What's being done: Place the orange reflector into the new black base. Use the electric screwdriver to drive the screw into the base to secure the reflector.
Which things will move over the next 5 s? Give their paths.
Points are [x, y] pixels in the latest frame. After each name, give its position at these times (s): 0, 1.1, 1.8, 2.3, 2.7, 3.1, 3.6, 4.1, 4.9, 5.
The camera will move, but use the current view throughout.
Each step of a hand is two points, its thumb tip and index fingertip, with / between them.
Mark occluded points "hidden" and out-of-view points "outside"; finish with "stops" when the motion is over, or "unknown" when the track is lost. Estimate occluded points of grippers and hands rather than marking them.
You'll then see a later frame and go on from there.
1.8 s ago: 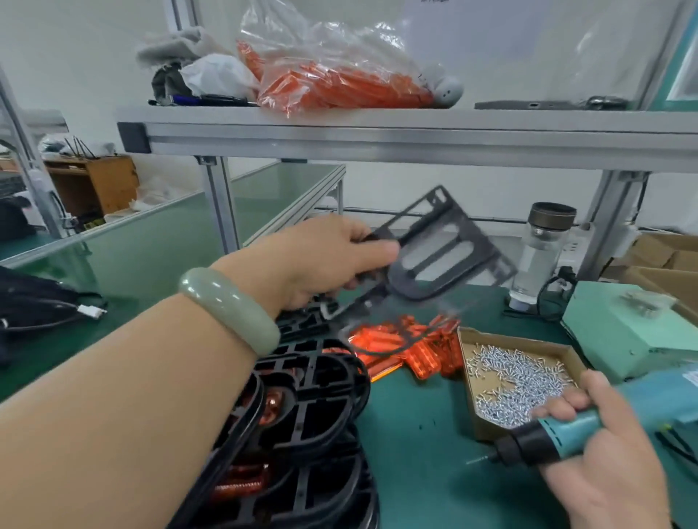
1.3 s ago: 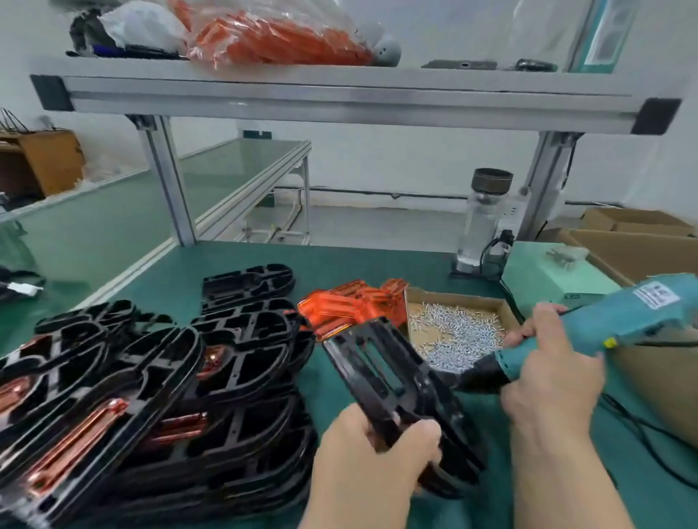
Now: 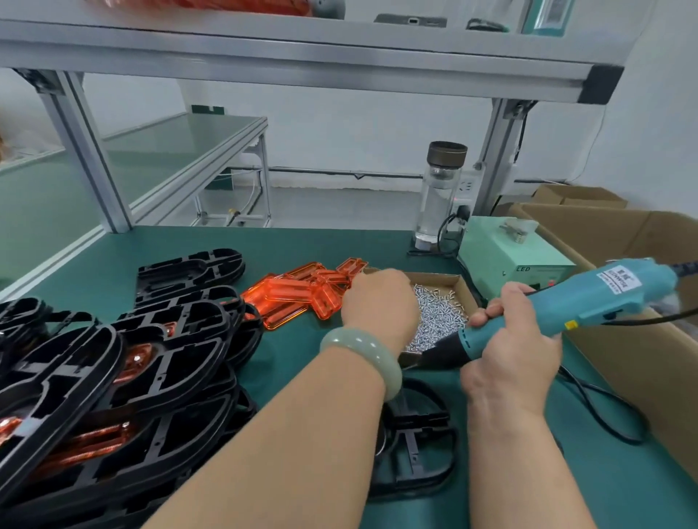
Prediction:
orange reflector: hidden [377, 324] [392, 357] [393, 380] [365, 437] [363, 442] [372, 436] [355, 440] stops
teal electric screwdriver: [551, 311] [524, 310] [524, 307] [525, 308] [528, 310] [529, 310] [534, 310] [536, 311] [523, 311] [523, 310]
left hand: [385, 298]/[399, 281] [384, 346]/[390, 288] [374, 347]/[366, 319] [374, 357]/[374, 317] [351, 373]/[347, 376] [330, 397]/[339, 394] [339, 412]/[347, 408] [383, 319]/[407, 313] [393, 279]/[402, 292] [396, 272]/[408, 266]
right hand: [503, 283]/[515, 289] [478, 282]/[488, 287] [472, 283]/[482, 288] [473, 283]/[482, 289] [474, 285]/[487, 289] [477, 283]/[488, 288] [482, 283]/[496, 287] [486, 283]/[496, 288] [474, 283]/[484, 287] [472, 283]/[484, 287]

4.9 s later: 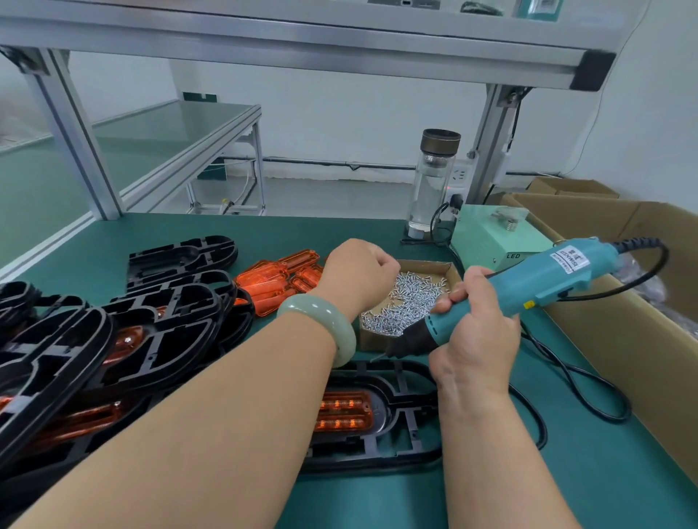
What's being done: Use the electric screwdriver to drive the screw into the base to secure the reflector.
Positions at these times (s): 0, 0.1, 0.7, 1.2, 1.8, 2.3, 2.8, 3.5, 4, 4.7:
teal electric screwdriver: [510, 293] [510, 292] [512, 301] [503, 307] [509, 322] [500, 333] [492, 331] [494, 329] [500, 327] [502, 327]
small silver screw: hidden hidden hidden hidden hidden [344, 351] [348, 358] [352, 359] [356, 356] [361, 355]
left hand: [385, 264]/[394, 277] [387, 257]/[399, 251] [336, 342]/[341, 321] [336, 346]/[340, 336] [335, 347]/[339, 331] [339, 349]/[352, 342] [349, 361]/[364, 352] [353, 358]/[367, 358] [346, 349]/[360, 348] [354, 353]/[362, 346]
right hand: [463, 267]/[473, 271] [462, 267]/[473, 270] [475, 265]/[482, 276] [480, 268]/[484, 285] [491, 277]/[493, 297] [500, 289]/[499, 298] [495, 290]/[488, 295] [495, 288]/[492, 294] stops

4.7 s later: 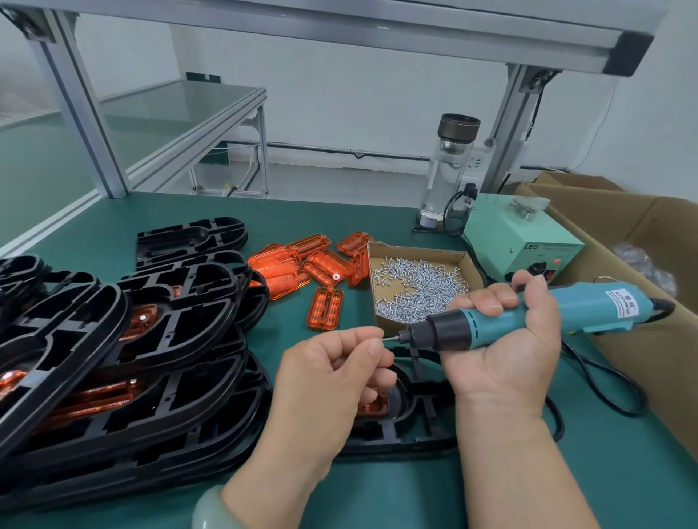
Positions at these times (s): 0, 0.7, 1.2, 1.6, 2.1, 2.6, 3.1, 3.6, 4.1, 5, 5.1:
teal electric screwdriver: [528, 316] [557, 289] [558, 290] [561, 289] [566, 279] [529, 258] [517, 255] [470, 241] [479, 243] [505, 263] [511, 266]
small silver screw: [382, 340] [389, 374] [389, 371] [388, 369] [390, 380] hidden hidden hidden hidden hidden hidden
left hand: [374, 338]/[384, 331] [339, 385]/[355, 390] [395, 371]/[385, 350] [387, 367]/[388, 373] [356, 375]/[362, 391] [348, 378]/[367, 376] [349, 378]/[372, 371] [357, 374]/[375, 367] [354, 379]/[372, 365] [359, 374]/[374, 365] [361, 374]/[375, 367]
right hand: [524, 271]/[522, 279] [506, 256]/[510, 271] [513, 259]/[513, 266] [513, 259]/[507, 261] [500, 262]/[499, 260] [454, 265]/[454, 257] [433, 265]/[438, 257] [397, 259]/[401, 245] [397, 271]/[399, 244] [428, 275]/[434, 261] [434, 279]/[434, 263]

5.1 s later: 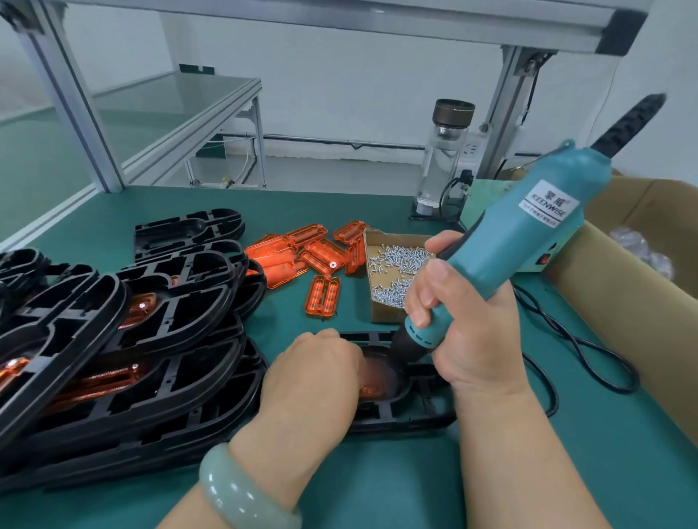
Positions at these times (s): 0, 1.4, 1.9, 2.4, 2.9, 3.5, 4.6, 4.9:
teal electric screwdriver: [499, 245] [508, 258] [508, 263] [514, 272] [522, 288] [509, 292] [511, 290] [515, 289]
left hand: [357, 358]/[372, 351] [408, 264]/[410, 280] [401, 235]/[404, 248] [373, 289]/[391, 285] [364, 325]/[369, 317] [364, 322]/[375, 320] [371, 327]/[382, 323] [373, 328]/[378, 321]
right hand: [425, 260]/[425, 245] [459, 248]/[460, 243] [463, 248]/[463, 243] [482, 246]/[483, 245] [509, 250]/[507, 250] stops

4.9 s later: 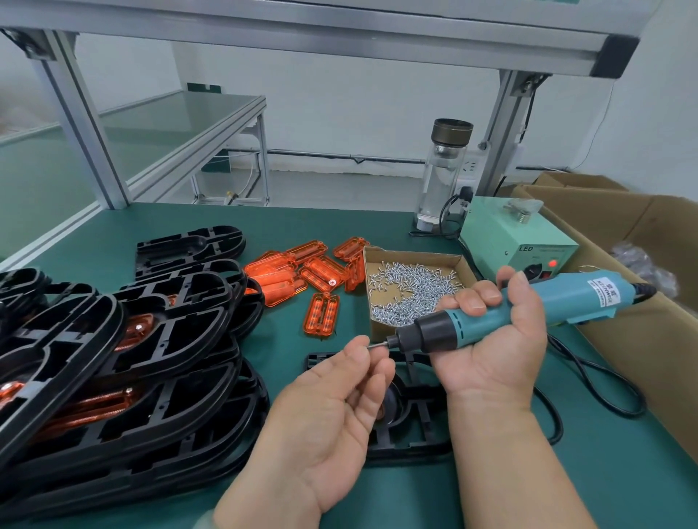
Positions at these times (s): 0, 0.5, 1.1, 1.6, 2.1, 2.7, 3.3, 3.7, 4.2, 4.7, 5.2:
black plastic base: [398, 417] [398, 417] [398, 417] [387, 408] [398, 406] [387, 405] [383, 404] [384, 406] [386, 409] stops
teal electric screwdriver: [515, 311] [517, 311] [522, 309] [534, 305] [510, 300] [488, 284] [474, 277] [467, 275] [390, 250] [386, 251] [387, 255]
small silver screw: [368, 347] [370, 346] [372, 347] [371, 350] [353, 367] [342, 386] [335, 392] [332, 394] hidden hidden hidden
left hand: [370, 350]/[376, 343] [363, 343]/[372, 343] [373, 350]/[375, 337] [390, 419]/[381, 416] [408, 519]/[405, 447] [385, 482]/[381, 459] [366, 451]/[380, 448] [373, 473]/[383, 451] [366, 445]/[378, 446] [364, 509]/[375, 457] [363, 485]/[371, 455]
right hand: [506, 271]/[503, 274] [513, 270]/[509, 274] [519, 272]/[511, 271] [510, 266]/[512, 272] [481, 268]/[481, 268] [431, 273]/[433, 268] [411, 276]/[413, 268] [400, 278]/[402, 267] [328, 276]/[327, 258] [322, 285]/[319, 266] [321, 297]/[324, 279]

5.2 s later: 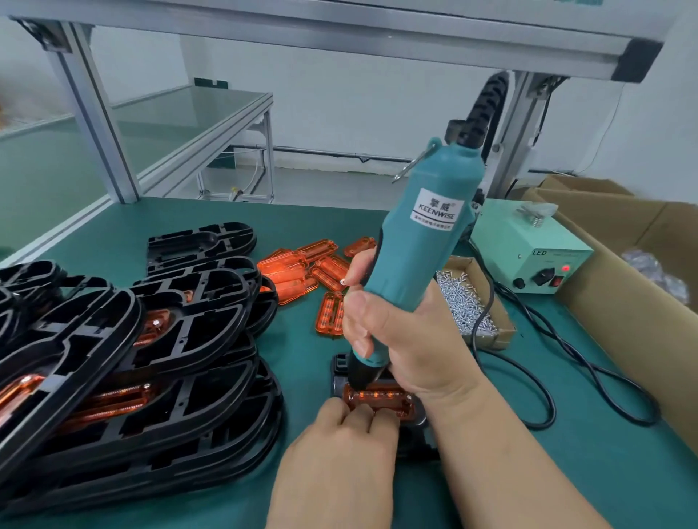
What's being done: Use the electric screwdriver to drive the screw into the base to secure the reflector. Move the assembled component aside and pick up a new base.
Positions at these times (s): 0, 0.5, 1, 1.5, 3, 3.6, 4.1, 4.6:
black plastic base: [406, 412] [407, 413] [405, 409] [418, 404] [199, 267] [121, 318] [134, 329] [128, 343]
orange reflector: [380, 401] [380, 401] [380, 401] [381, 397] [156, 292] [103, 322] [94, 346] [85, 368]
teal electric screwdriver: [412, 257] [423, 260] [468, 268] [557, 284] [526, 299] [514, 299] [502, 300] [489, 301]
left hand: [376, 487]/[385, 457] [368, 514]/[386, 462] [381, 418]/[399, 385] [409, 415]/[391, 394] [245, 316]/[166, 221] [173, 325]/[121, 254] [185, 287]/[134, 228] [184, 192]/[194, 198]
right hand: [344, 297]/[347, 280] [351, 299]/[361, 286] [396, 284]/[397, 267] [535, 248]/[530, 248] [528, 258]/[519, 267] [506, 258]/[500, 267] [497, 260]/[490, 269] [489, 264]/[482, 271]

